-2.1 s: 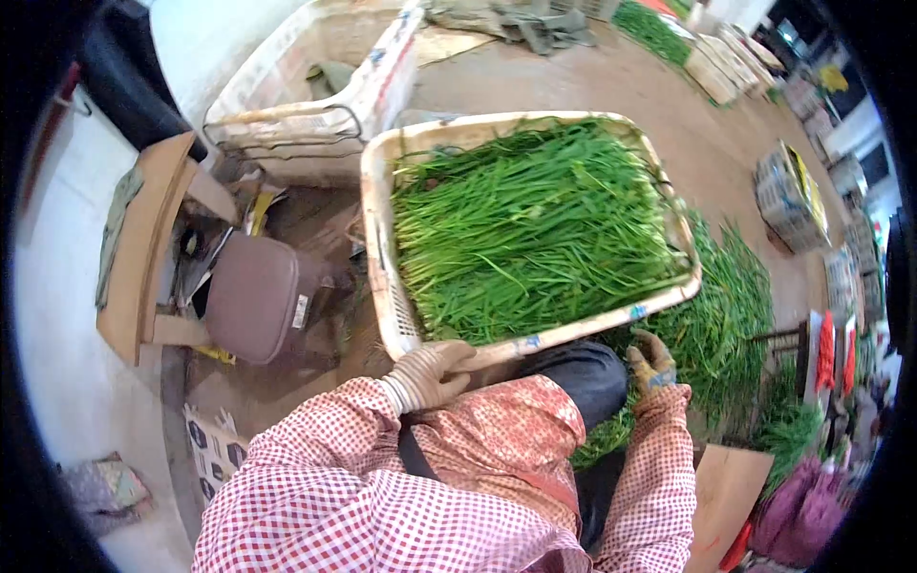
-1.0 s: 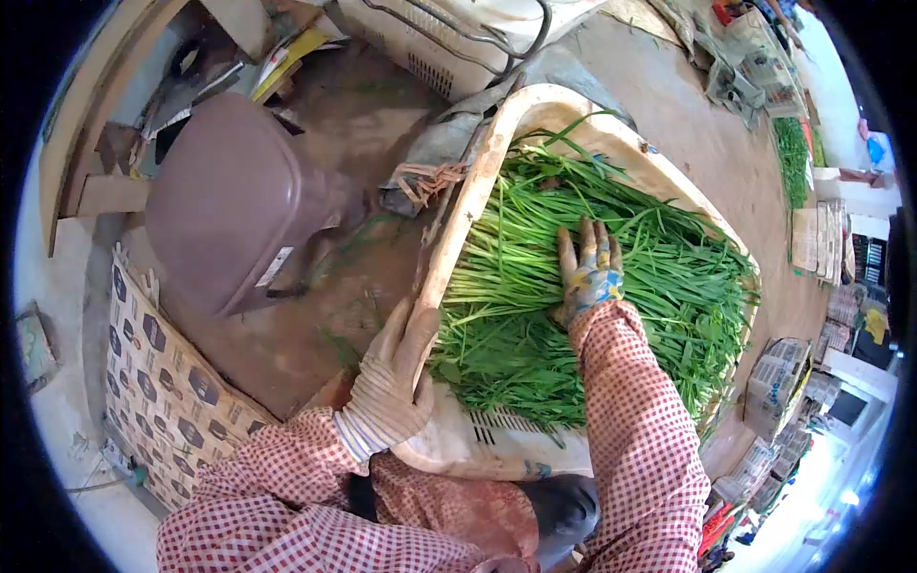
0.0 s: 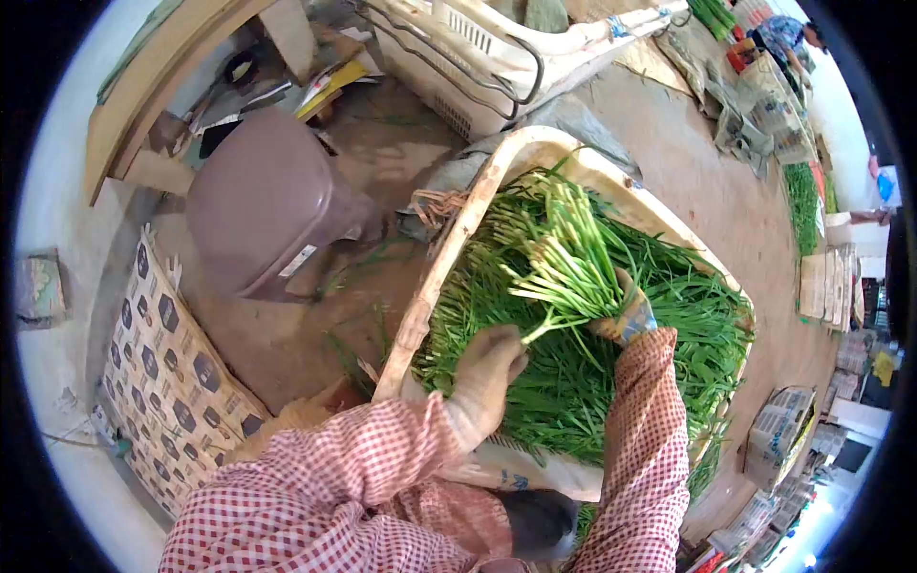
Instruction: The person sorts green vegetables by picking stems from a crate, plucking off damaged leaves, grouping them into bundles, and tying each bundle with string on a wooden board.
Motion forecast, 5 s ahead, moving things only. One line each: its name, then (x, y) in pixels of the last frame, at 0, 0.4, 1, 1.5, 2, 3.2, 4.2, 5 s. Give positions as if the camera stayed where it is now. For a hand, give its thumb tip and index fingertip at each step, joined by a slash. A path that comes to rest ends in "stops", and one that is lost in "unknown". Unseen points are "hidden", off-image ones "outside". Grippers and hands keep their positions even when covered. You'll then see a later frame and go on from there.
bunch of green chives: (595, 279) (572, 306) (574, 297) (644, 329) (670, 379) (683, 403) (705, 453) (696, 457)
left hand: (518, 345)/(512, 332) (494, 231)/(533, 223) (505, 220)/(558, 235) (624, 329)/(638, 288) (612, 453)/(690, 345) (635, 458)/(691, 407) (770, 326)/(765, 319) (673, 372)/(668, 338)
right hand: (579, 312)/(594, 269) (562, 355)/(578, 302) (511, 366)/(525, 279) (681, 346)/(654, 306) (623, 438)/(689, 357) (675, 445)/(721, 429) (651, 482)/(676, 467) (650, 474)/(675, 461)

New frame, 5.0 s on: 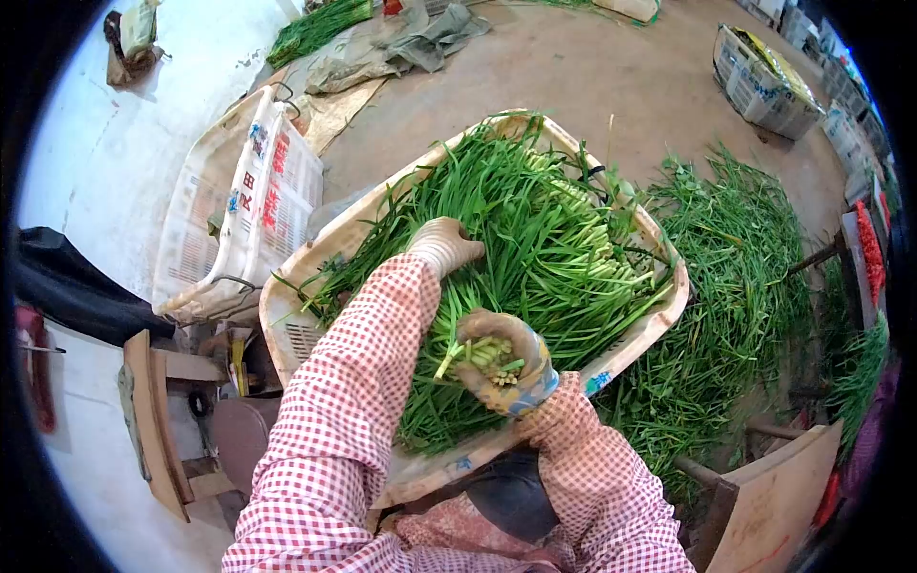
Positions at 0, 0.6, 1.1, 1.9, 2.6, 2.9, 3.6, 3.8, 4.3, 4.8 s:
bunch of green chives: (484, 301) (493, 293) (464, 363) (500, 253) hidden hidden outside (701, 562) hidden hidden
broad-leaved weed sprig: hidden (615, 36) (787, 421) hidden hidden hidden hidden hidden hidden hidden
left hand: (482, 255)/(459, 243) (601, 64)/(577, 61) (639, 162)/(632, 126) (389, 299)/(382, 297) outside outside outside/(629, 569) outside/(659, 566) outside/(751, 561) unknown
right hand: (462, 368)/(471, 331) (459, 364)/(458, 329) (439, 364)/(446, 324) (795, 187)/(754, 111) unknown

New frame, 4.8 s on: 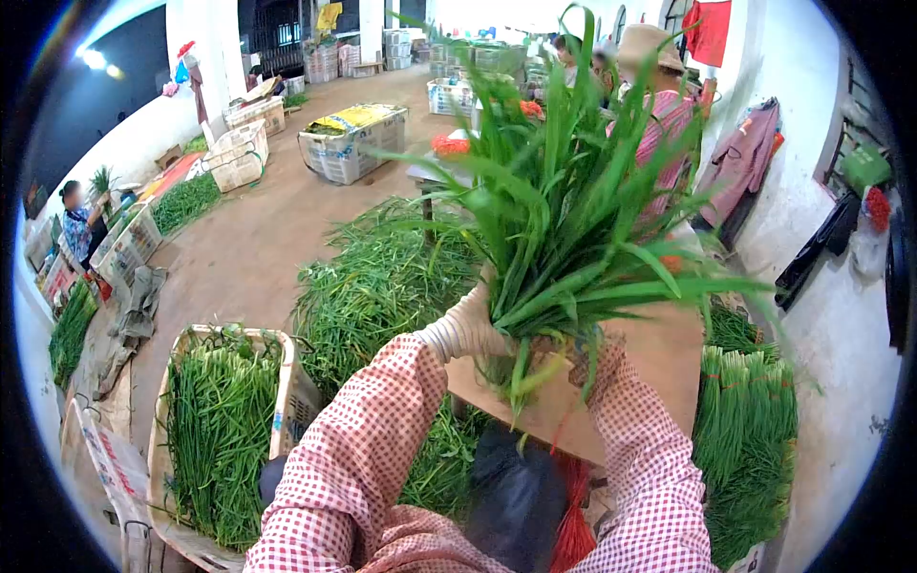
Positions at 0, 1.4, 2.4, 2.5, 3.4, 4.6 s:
bunch of green chives: (559, 229) (286, 470) (341, 513) (348, 514) (358, 513) (379, 515)
left hand: (510, 277)/(548, 283) (319, 476)/(357, 484) outside/(336, 551) outside/(343, 554) (351, 562)/(358, 543) outside/(376, 543)
right hand: (515, 287)/(523, 249) (300, 407)/(280, 383) (425, 445)/(407, 450) (435, 420)/(424, 429) (389, 491)/(382, 468) (352, 498)/(371, 478)

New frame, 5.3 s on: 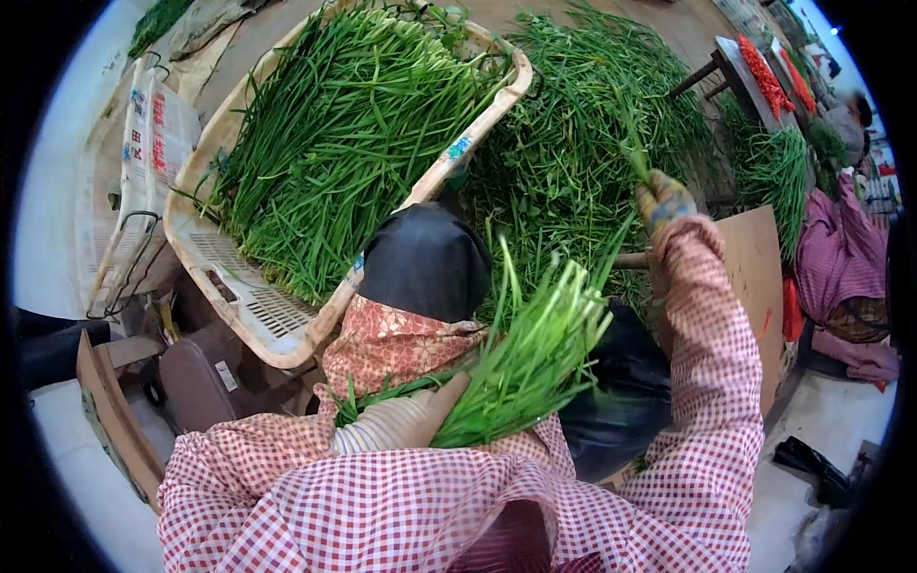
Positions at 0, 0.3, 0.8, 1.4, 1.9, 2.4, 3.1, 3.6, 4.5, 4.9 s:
bunch of green chives: (527, 361) (536, 358) hidden hidden (525, 358) (508, 355) hidden hidden (494, 363) (503, 376)
small handful of loose leaves and weeds: (635, 155) (540, 237) (597, 208) (633, 174) (587, 199) (522, 229) (667, 269) (550, 269) (449, 389) (468, 350)
right hand: (640, 187)/(641, 173) (546, 242)/(525, 256) (587, 205)/(579, 210) (619, 197)/(618, 192) (602, 216)/(599, 209) (552, 255)/(543, 240) (641, 309)/(625, 282) (564, 304)/(560, 293) (480, 405)/(456, 357) (499, 361)/(492, 332)

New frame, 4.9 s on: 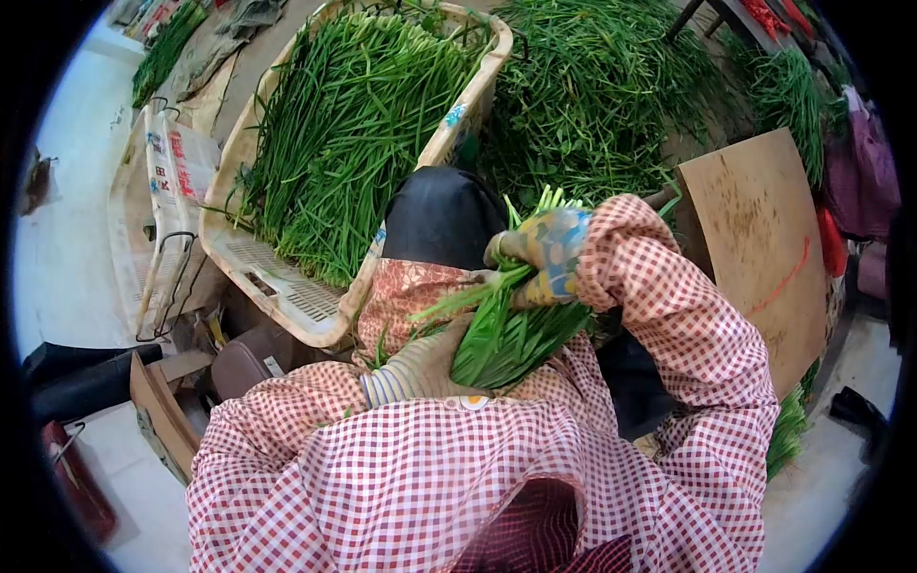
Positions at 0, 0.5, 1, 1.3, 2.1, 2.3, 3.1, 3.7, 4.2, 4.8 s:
bunch of green chives: (523, 318) (534, 290) (529, 291) (516, 301) (418, 277) (420, 278) (423, 284) (437, 291) (462, 298) (450, 287)
small handful of loose leaves and weeds: (480, 291) (657, 114) (700, 129) (496, 284) (634, 175) (549, 216) (525, 208) (549, 141) (531, 174) (559, 127)
left hand: (483, 300)/(511, 309) (484, 399)/(474, 315) (483, 395)/(477, 317) (473, 307)/(504, 319) (395, 391)/(396, 326) (402, 389)/(399, 321) (404, 385)/(400, 333) (399, 369)/(402, 334) (400, 368)/(406, 335) (403, 354)/(415, 326)
right hand: (509, 296)/(503, 272) (633, 117)/(634, 121) (676, 153)/(669, 145) (540, 292)/(524, 272) (641, 204)/(618, 190) (561, 251)/(553, 211) (528, 232)/(528, 222) (551, 168)/(547, 162) (532, 201)/(531, 197) (580, 153)/(573, 136)

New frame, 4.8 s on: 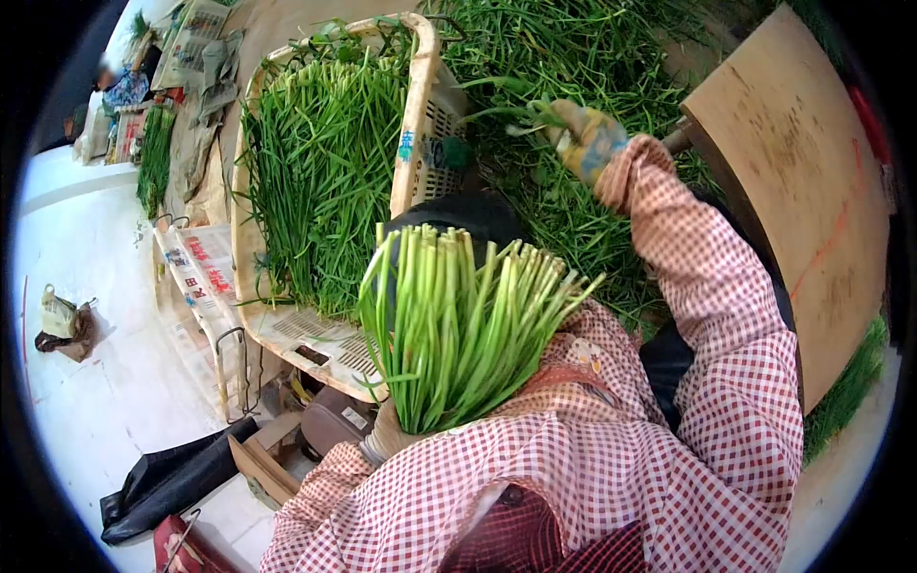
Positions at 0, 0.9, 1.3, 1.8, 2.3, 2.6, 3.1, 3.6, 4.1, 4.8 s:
bunch of green chives: (461, 332) (450, 333) (445, 331) (448, 328) (458, 327) (572, 399) (568, 411) (540, 334) (523, 336) (551, 372)
left hand: (428, 415)/(440, 379) (438, 438)/(427, 378) (435, 434)/(422, 371) (438, 438)/(426, 378) (448, 457)/(433, 390) (478, 457)/(494, 385) (463, 453)/(474, 300) (454, 357)/(501, 313) (458, 377)/(508, 323) (504, 443)/(546, 333)
right hand: (554, 133)/(540, 114) (654, 203)/(654, 177) (573, 341)/(547, 281) (633, 228)/(636, 195) (524, 284)/(482, 223) (709, 300)/(618, 233) (697, 265)/(664, 265) (711, 179)/(689, 155) (621, 389)/(629, 352) (680, 390)/(662, 250)

